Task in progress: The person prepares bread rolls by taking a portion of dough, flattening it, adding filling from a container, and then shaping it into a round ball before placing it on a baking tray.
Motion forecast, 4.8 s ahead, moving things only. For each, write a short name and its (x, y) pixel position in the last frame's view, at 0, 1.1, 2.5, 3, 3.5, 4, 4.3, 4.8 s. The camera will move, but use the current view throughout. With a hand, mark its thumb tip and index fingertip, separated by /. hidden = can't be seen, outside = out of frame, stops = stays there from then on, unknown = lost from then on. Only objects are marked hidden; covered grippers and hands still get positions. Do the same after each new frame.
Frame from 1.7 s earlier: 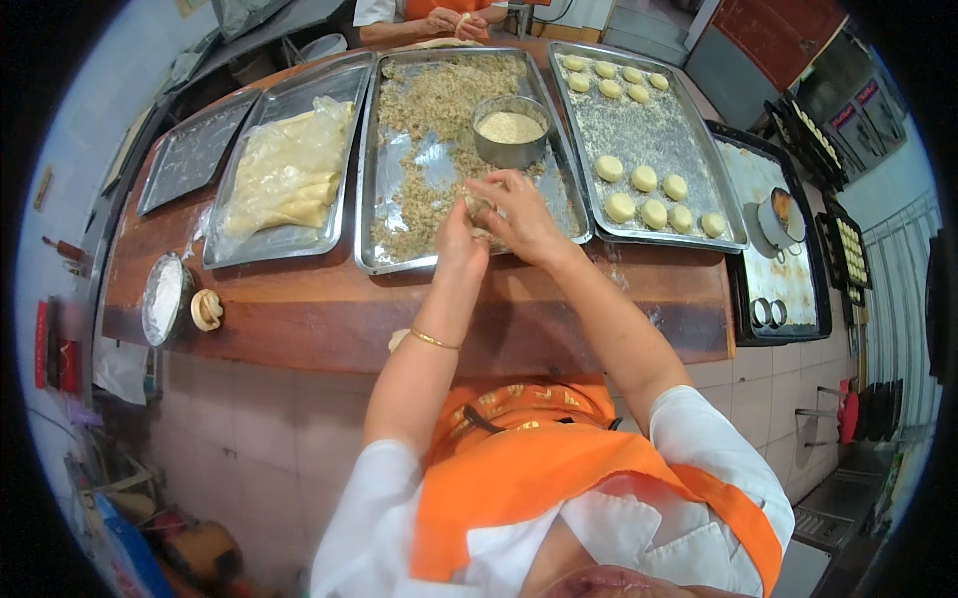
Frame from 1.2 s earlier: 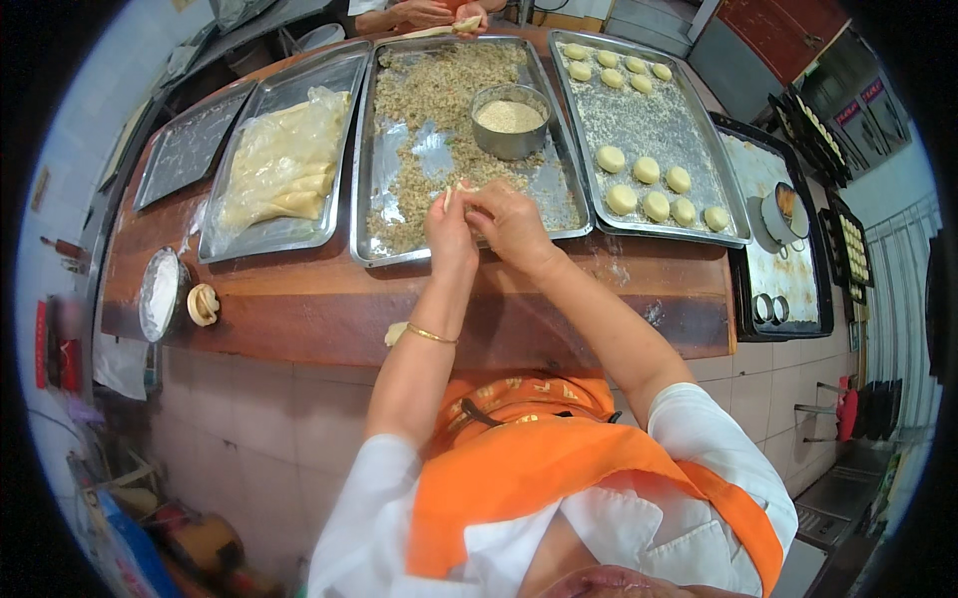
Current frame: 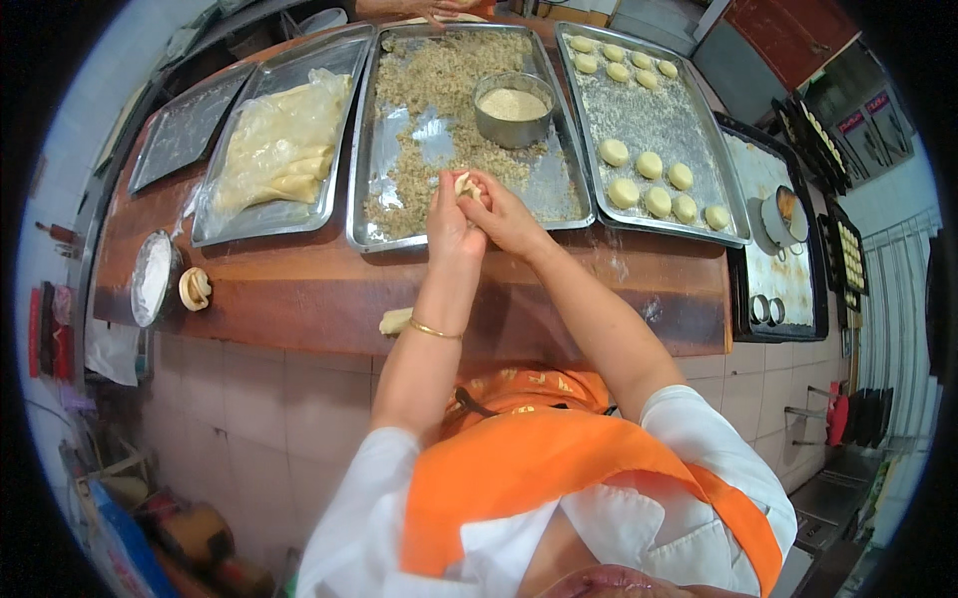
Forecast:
round filled dough ball: (469, 188) (476, 229) (535, 268) (539, 277) (545, 284) (552, 297) (556, 291) (547, 294)
small dough scrap: hidden hidden (559, 254) (586, 259) (597, 274) (600, 284) (611, 278) (600, 276)
left hand: (437, 171)/(457, 173) (457, 192)/(470, 188) (511, 241)/(547, 239) (514, 252)/(550, 245) (525, 268)/(556, 254) (529, 270)/(559, 261) (538, 281)/(552, 257) (532, 279)/(549, 266)
right hand: (458, 203)/(454, 174) (467, 232)/(447, 193) (523, 242)/(492, 237) (555, 243)/(501, 238) (579, 243)/(506, 240) (586, 260)/(505, 263) (595, 250)/(509, 260) (585, 250)/(501, 273)

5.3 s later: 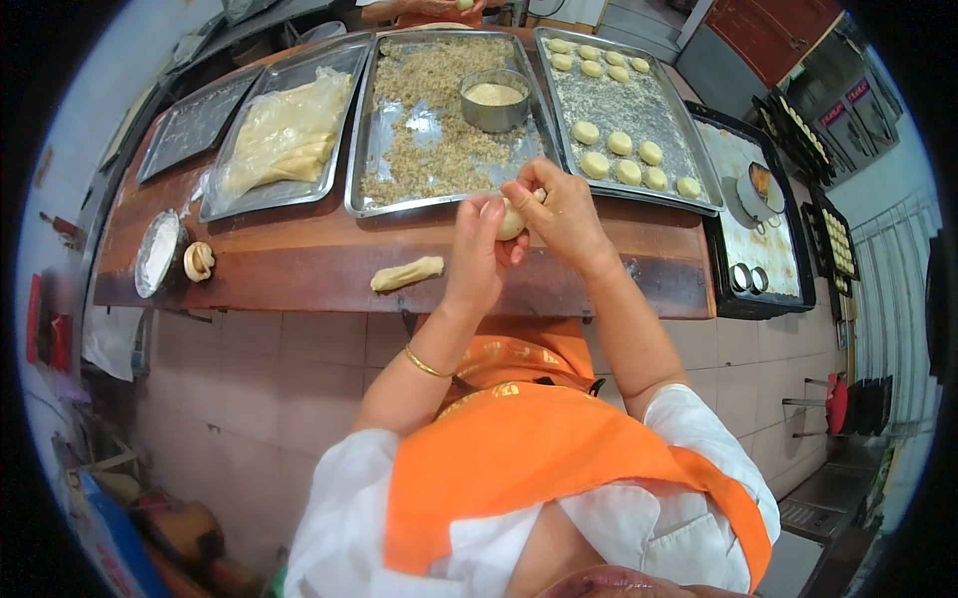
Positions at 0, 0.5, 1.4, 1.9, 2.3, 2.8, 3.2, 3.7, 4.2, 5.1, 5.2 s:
round filled dough ball: (509, 221) (492, 219) (504, 237) (511, 257) (505, 260) (499, 265) (494, 268) (542, 231) (676, 158) stops
small dough scrap: (539, 194) hidden hidden hidden (542, 254) stops
left hand: (487, 196)/(507, 202) (468, 199)/(501, 199) (489, 196)/(515, 211) (518, 270)/(521, 241) (535, 226)/(528, 208) (520, 245)/(518, 212) (507, 262)/(500, 221) (510, 216)/(527, 218) (488, 237)/(493, 231) (434, 255)/(430, 241) (407, 268)/(398, 247)
right hand: (504, 191)/(520, 192) (516, 202)/(523, 197) (528, 234)/(521, 223) (541, 232)/(539, 223) (585, 243)/(586, 226) (595, 266)/(592, 256) (580, 276)/(574, 270) (546, 244)/(553, 201) (671, 162)/(677, 145) (659, 157)/(653, 147) (625, 183)/(618, 177)

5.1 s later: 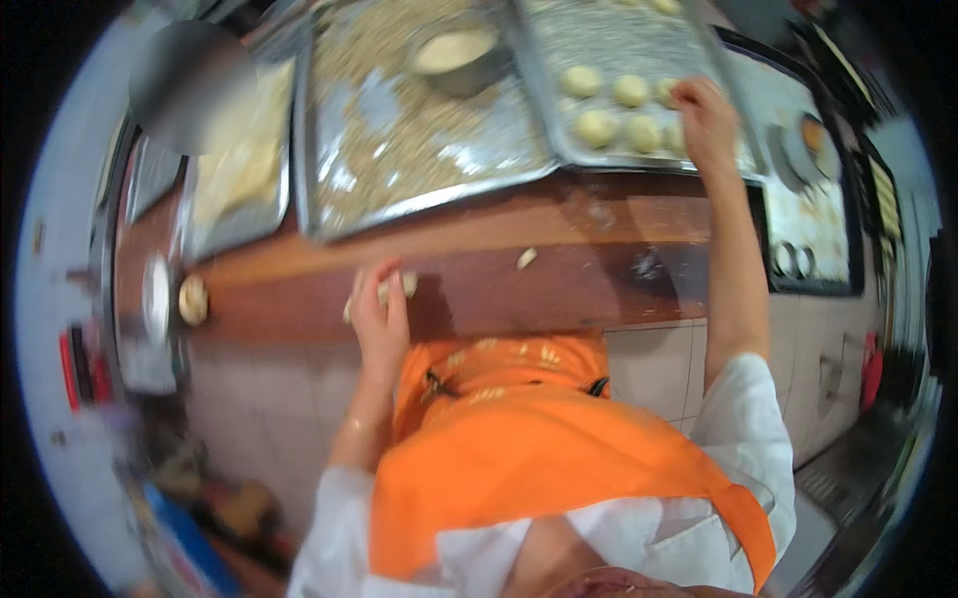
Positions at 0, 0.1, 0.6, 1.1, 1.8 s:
long strip of dough: (382, 295) (387, 301) (431, 284) (431, 293) (431, 293)
left hand: (398, 284)/(392, 267) (375, 301)/(361, 280) (414, 299)/(404, 279) (408, 133)/(406, 117) (323, 284)/(313, 269)
right hand: (668, 102)/(658, 90) (623, 153)/(611, 147) (476, 278)/(467, 262) (449, 120)/(398, 125) (589, 277)/(596, 245)

